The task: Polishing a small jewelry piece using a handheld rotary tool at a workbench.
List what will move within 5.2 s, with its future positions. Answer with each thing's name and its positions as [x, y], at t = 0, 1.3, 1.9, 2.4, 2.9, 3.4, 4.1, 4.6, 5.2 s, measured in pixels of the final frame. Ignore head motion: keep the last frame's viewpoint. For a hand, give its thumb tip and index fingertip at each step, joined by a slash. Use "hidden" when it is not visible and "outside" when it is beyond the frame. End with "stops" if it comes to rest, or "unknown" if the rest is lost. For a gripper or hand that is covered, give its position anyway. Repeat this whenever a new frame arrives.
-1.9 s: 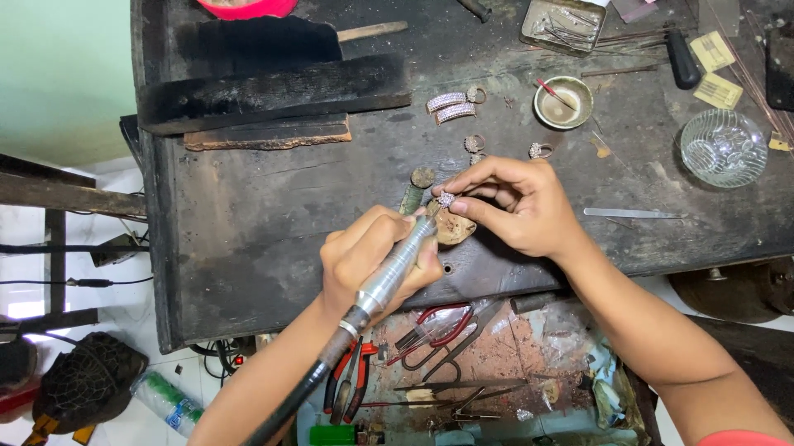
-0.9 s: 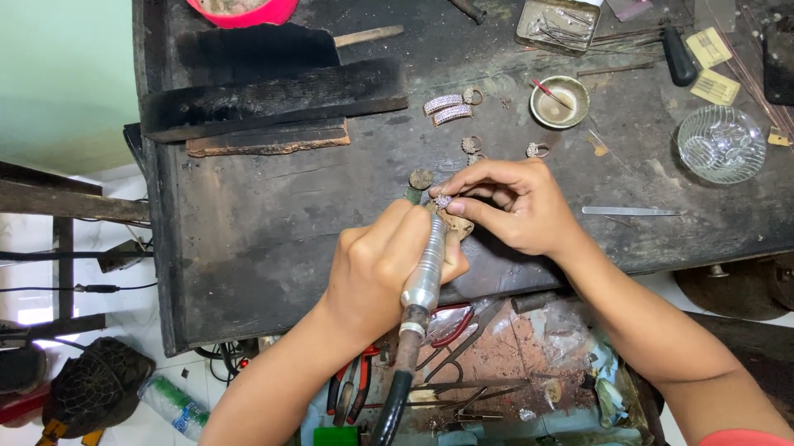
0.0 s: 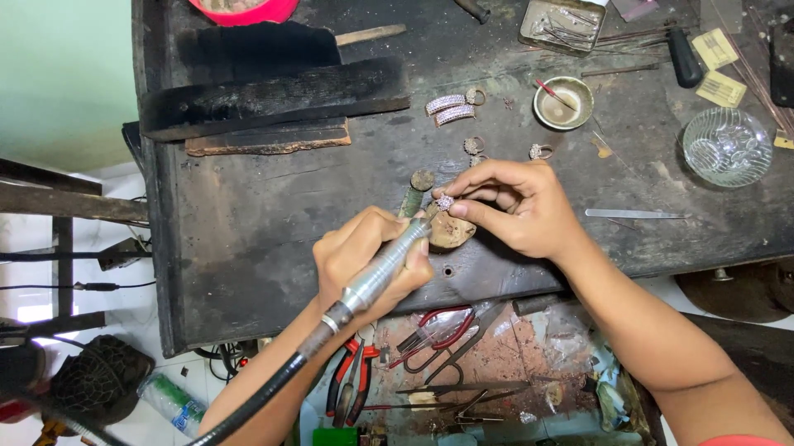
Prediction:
silver rotary tool handpiece with flexible shaft: [382, 268] [405, 261] [404, 274] [412, 268] [402, 269] [367, 260] [368, 258] [395, 252] [364, 236]
left hand: [421, 236]/[401, 243] [443, 227]/[416, 240] [425, 224]/[415, 248] [437, 224]/[418, 244] [427, 233]/[411, 249] [413, 224]/[391, 236] [413, 221]/[392, 233] [428, 215]/[407, 233] [416, 208]/[395, 214]

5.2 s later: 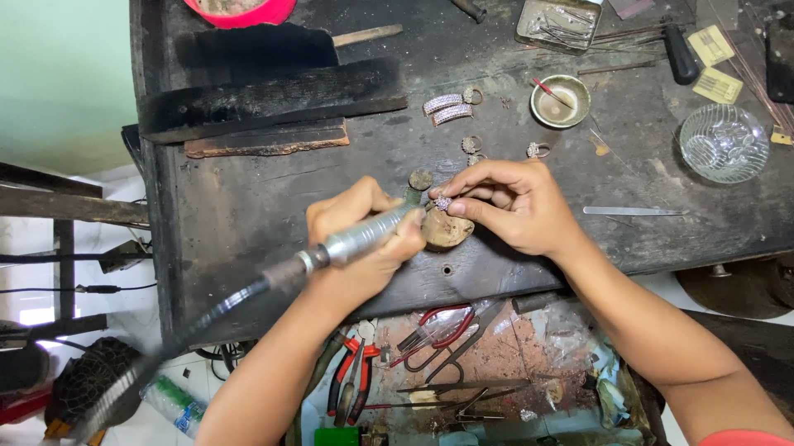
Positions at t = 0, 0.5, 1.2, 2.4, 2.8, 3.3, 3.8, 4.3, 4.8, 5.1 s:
silver rotary tool handpiece with flexible shaft: [363, 235] [371, 259] [365, 199] [360, 252] [361, 251] [388, 252] [383, 240] [414, 264] [395, 279] [394, 280]
left hand: [414, 207]/[393, 213] [415, 230]/[396, 231] [392, 182]/[378, 193] [405, 220]/[390, 225] [409, 222]/[392, 226] [424, 217]/[402, 227] [432, 212]/[403, 222] [432, 226]/[413, 246] [428, 249]/[412, 253] [423, 251]/[406, 252]

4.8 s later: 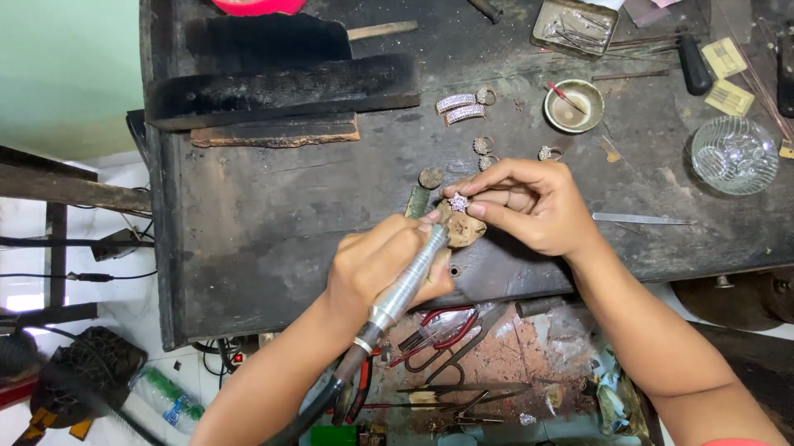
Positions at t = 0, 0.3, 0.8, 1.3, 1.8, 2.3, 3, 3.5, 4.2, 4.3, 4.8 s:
silver rotary tool handpiece with flexible shaft: [408, 279] [407, 280] [406, 279] [414, 279] [433, 280] [432, 254] [399, 270] [380, 263] [378, 259] [377, 257] [373, 252]
left hand: [443, 250]/[426, 253] [437, 251]/[419, 252] [442, 248]/[427, 247] [443, 246]/[430, 247] [456, 238]/[445, 252] [460, 218]/[439, 242] [442, 249]/[423, 251] [426, 233]/[405, 241] [424, 226]/[409, 232] [425, 225]/[405, 231] [422, 217]/[404, 227]

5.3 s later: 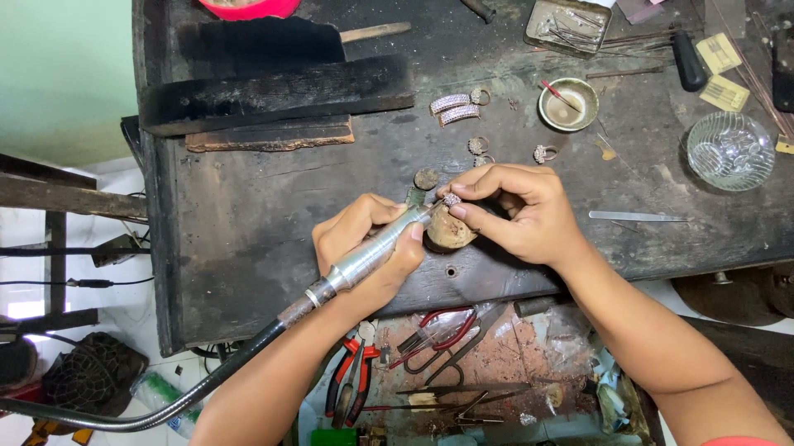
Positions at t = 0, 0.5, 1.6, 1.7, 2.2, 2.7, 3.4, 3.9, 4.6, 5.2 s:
silver rotary tool handpiece with flexible shaft: [368, 253] [375, 251] [381, 260] [371, 253] [370, 251] [383, 260] [379, 250] [373, 258] [379, 259] [404, 269]
left hand: [417, 216]/[398, 228] [426, 213]/[403, 223] [426, 227]/[407, 233] [418, 219]/[402, 225] [418, 218]/[398, 225] [428, 224]/[408, 231] [433, 214]/[409, 225] [425, 221]/[405, 229] [425, 226]/[409, 230] [441, 227]/[421, 237]

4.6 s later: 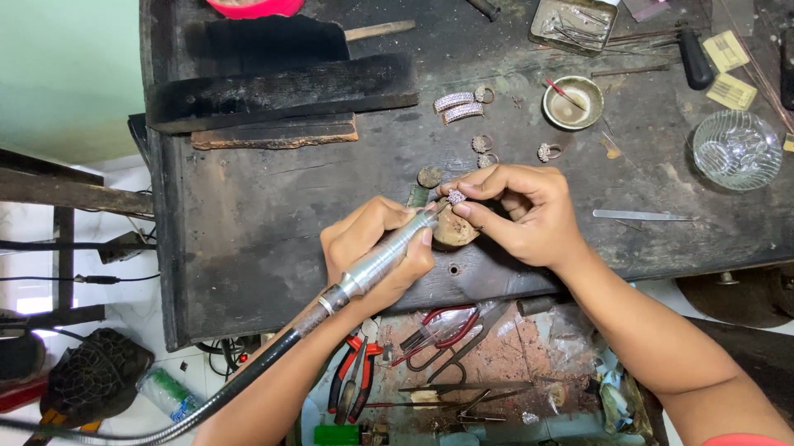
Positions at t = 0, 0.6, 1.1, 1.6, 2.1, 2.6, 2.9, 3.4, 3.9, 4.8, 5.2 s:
silver rotary tool handpiece with flexible shaft: [381, 256] [405, 267] [414, 267] [394, 271] [397, 274] [402, 271] [399, 262] [418, 269] [395, 263] stops
left hand: [427, 224]/[410, 229] [442, 225]/[423, 235] [441, 225]/[424, 239] [435, 241]/[417, 239] [436, 242]/[418, 240] [440, 240]/[420, 239] [445, 225]/[422, 229] [441, 224]/[431, 237] [441, 235]/[420, 235] stops

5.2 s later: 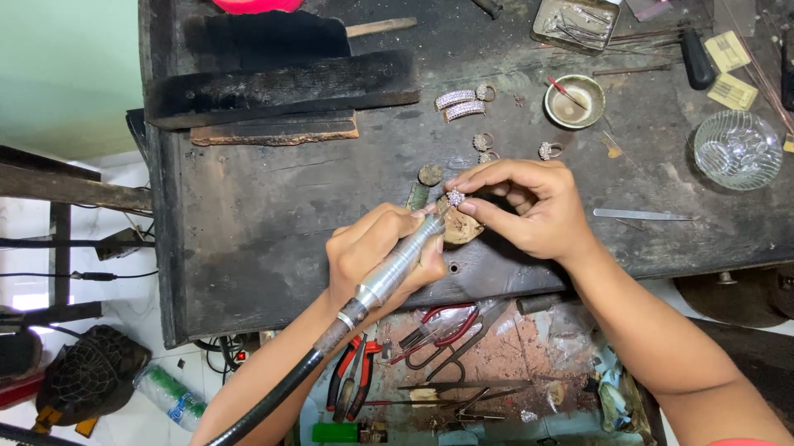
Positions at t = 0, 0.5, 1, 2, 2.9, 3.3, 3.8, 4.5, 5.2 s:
silver rotary tool handpiece with flexible shaft: [396, 264] [398, 245] [410, 269] [404, 273] [424, 275] [437, 267] [442, 274] [377, 262] [378, 253]
left hand: [442, 237]/[420, 233] [444, 216]/[417, 220] [439, 226]/[427, 242] [440, 240]/[426, 239] [450, 233]/[438, 244] [464, 224]/[441, 245] [467, 231]/[445, 245] [428, 227]/[408, 234] [426, 220]/[407, 227]

